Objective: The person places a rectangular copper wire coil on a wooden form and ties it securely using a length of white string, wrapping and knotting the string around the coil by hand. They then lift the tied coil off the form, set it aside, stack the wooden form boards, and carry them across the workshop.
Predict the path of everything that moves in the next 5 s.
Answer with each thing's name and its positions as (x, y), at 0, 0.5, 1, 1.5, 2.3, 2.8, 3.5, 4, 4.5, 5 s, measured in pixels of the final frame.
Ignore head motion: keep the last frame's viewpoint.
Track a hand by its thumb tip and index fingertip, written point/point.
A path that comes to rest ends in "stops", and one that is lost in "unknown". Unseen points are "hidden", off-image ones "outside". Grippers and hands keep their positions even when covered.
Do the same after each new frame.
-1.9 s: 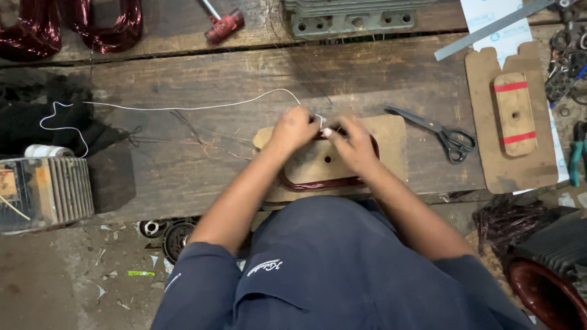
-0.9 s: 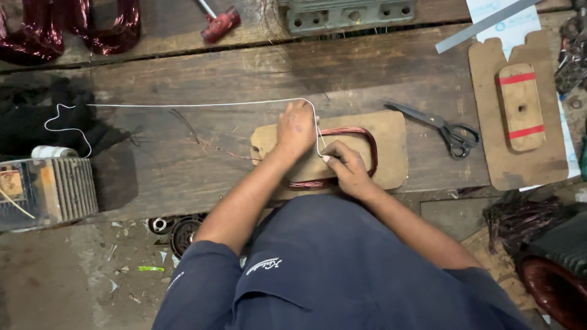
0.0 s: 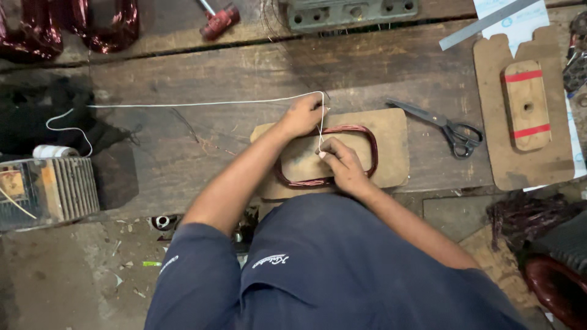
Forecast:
white string: (213, 104) (216, 107) (222, 110) (221, 111) (214, 129) (207, 134) (211, 121) (216, 119) (210, 124) (203, 126)
left hand: (329, 106)/(327, 101) (323, 100)/(323, 106) (326, 106)/(327, 109) (325, 119)/(323, 118) (323, 129)/(321, 126) (324, 127)/(323, 122) (326, 124)/(322, 121) (327, 122)/(323, 119) (322, 122)/(321, 119) (315, 124)/(311, 121)
right hand: (324, 155)/(322, 153) (327, 161)/(324, 160) (330, 163)/(328, 162) (332, 161)/(330, 160) (358, 95)/(355, 88) (319, 82)/(315, 77) (335, 133)/(339, 113) (339, 127)/(341, 116) (319, 134)/(330, 122) (314, 131)/(322, 127)

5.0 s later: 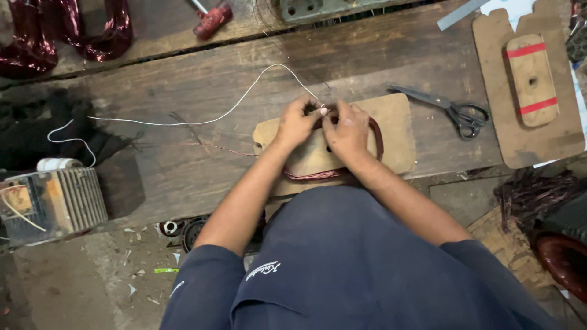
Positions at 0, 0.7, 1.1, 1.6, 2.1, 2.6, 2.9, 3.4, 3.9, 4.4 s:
white string: (211, 121) (190, 136) (183, 138) (187, 137) (198, 133) (212, 135) (225, 142) (219, 139) (218, 146) (220, 138)
small copper wire coil: (331, 149) (310, 162) (306, 163) (309, 162) (320, 157) (329, 161) (341, 166) (335, 163) (336, 169) (337, 161)
left hand: (325, 110)/(321, 108) (306, 122)/(301, 120) (302, 122)/(296, 122) (305, 121)/(299, 118) (308, 117)/(304, 112) (316, 120)/(315, 116) (338, 119)/(336, 120) (336, 112)/(331, 109) (340, 93)/(339, 87) (322, 128)/(318, 128)
right hand: (326, 117)/(333, 112) (306, 127)/(305, 129) (293, 134)/(295, 127) (308, 131)/(310, 122) (320, 140)/(318, 135) (329, 148)/(327, 139) (339, 154)/(340, 151) (333, 150)/(337, 147) (330, 124)/(336, 118) (385, 117)/(389, 95)

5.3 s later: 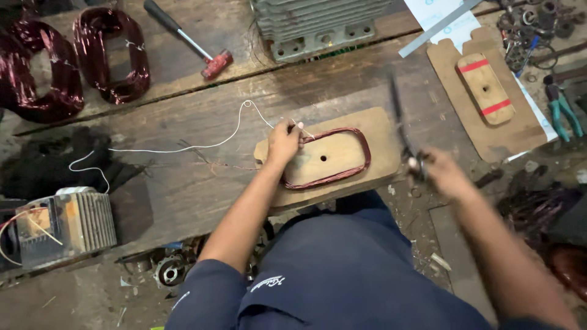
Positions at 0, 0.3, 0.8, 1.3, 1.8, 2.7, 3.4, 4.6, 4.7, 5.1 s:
white string: (218, 144) (216, 142) (211, 144) (215, 142) (215, 140) (217, 139) (236, 128) (217, 122) stops
small copper wire coil: (325, 159) (324, 156) (320, 149) (323, 146) (324, 143) (328, 132) (356, 126) (321, 110) (318, 109) (307, 104)
black scissors: (405, 142) (330, 177) (322, 172) (313, 149) (313, 148) (421, 119) hidden (421, 105) stops
left hand: (302, 123)/(300, 129) (300, 122)/(296, 129) (294, 116)/(289, 121) (298, 117)/(294, 119) (302, 116)/(296, 117) (303, 118)/(297, 125) (231, 275)/(212, 276) (310, 100)/(306, 93) (307, 98)/(302, 93) (301, 94)/(302, 87)
right hand: (411, 162)/(404, 158) (361, 184)/(339, 205) (348, 168)/(331, 191) (339, 142)/(318, 164) (342, 142)/(317, 162) (432, 132)/(434, 116) (345, 59)/(337, 58) (347, 91)/(346, 84) (345, 89)/(344, 82) (352, 85)/(359, 75)

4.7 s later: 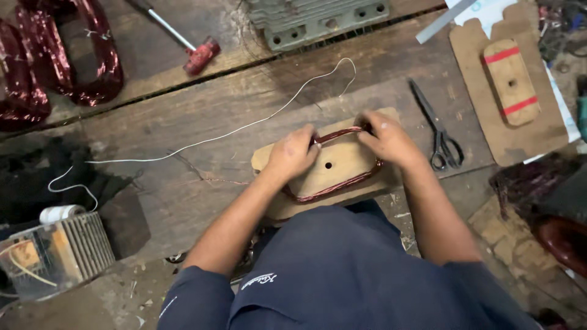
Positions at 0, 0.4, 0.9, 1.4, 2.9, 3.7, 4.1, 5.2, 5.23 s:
small copper wire coil: (332, 165) (321, 166) (337, 171) (357, 169) (366, 154) (345, 135) (342, 138) (342, 145) (342, 146)
large copper wire coil: hidden hidden hidden hidden (361, 153) (342, 135) (340, 138) (339, 143) (339, 143)
plain wooden form board: (331, 165) (331, 165) (329, 163) (336, 159) (533, 72) (527, 48) stops
left hand: (318, 146)/(312, 139) (312, 146)/(312, 135) (322, 150)/(324, 140) (340, 148)/(339, 136) (348, 136)/(347, 123) (314, 113)/(312, 103) (311, 123)/(306, 109) (305, 133)/(301, 123) (305, 134)/(302, 124)
right hand: (361, 136)/(360, 126) (369, 129)/(377, 113) (369, 139)/(370, 110) (370, 137)/(373, 115) (550, 99)/(575, 88) (355, 109)/(351, 100) (352, 113)/(346, 105) (367, 117)/(363, 107) (367, 117)/(363, 107)

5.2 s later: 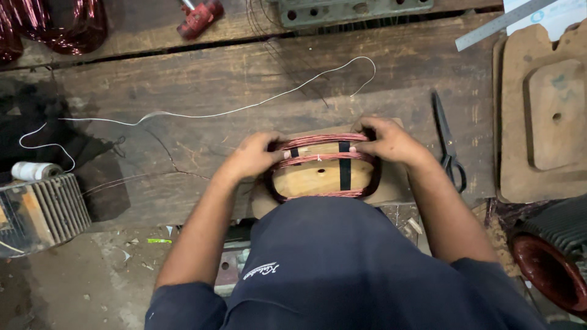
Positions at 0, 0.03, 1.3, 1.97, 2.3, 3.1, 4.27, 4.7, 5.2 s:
small copper wire coil: (322, 179) (322, 179) (328, 174) (334, 174) (335, 172) (335, 170) (318, 195) stops
large copper wire coil: (323, 169) (323, 169) (329, 166) (334, 167) (334, 168) (334, 169) (319, 190) stops
left hand: (287, 155)/(286, 139) (286, 155)/(287, 140) (292, 152)/(306, 133) (297, 160)/(301, 142) (298, 158)/(305, 144) (301, 160)/(302, 149) (291, 167)/(284, 161) (299, 175)/(286, 168) (307, 166)/(297, 161)
right hand: (358, 148)/(356, 136) (359, 148)/(357, 135) (365, 145)/(375, 131) (377, 151)/(374, 137) (378, 152)/(377, 139) (373, 159)/(367, 142) (354, 166)/(354, 151) (333, 163)/(332, 157) (333, 165)/(328, 149)

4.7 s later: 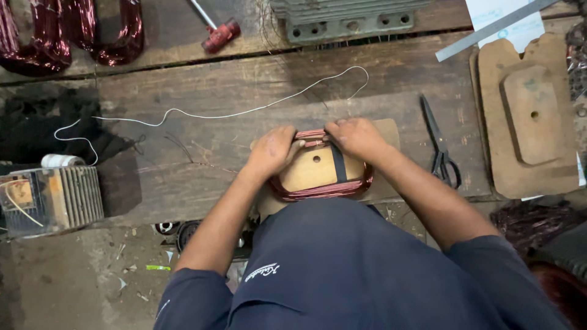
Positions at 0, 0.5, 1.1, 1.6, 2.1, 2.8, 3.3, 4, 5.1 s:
small copper wire coil: (320, 166) (320, 163) (320, 158) (321, 145) (322, 141) (316, 152) (313, 159) (312, 165) (311, 156)
large copper wire coil: (321, 162) (321, 161) (320, 156) (322, 143) (322, 140) (317, 150) (314, 158) (313, 164) (312, 155)
left hand: (302, 143)/(291, 137) (309, 134)/(301, 132) (308, 130)/(300, 128) (313, 131)/(302, 125) (310, 121)/(301, 116) (306, 124)/(298, 124) (299, 132)/(297, 128) (301, 140)/(296, 137) (296, 134)/(297, 129)
right hand: (333, 135)/(333, 130) (333, 135)/(329, 121) (330, 134)/(330, 121) (359, 133)/(356, 119) (338, 124)/(336, 111) (359, 93)/(354, 80) (415, 41)/(409, 35) (320, 125)/(310, 124) (315, 139)/(308, 138)

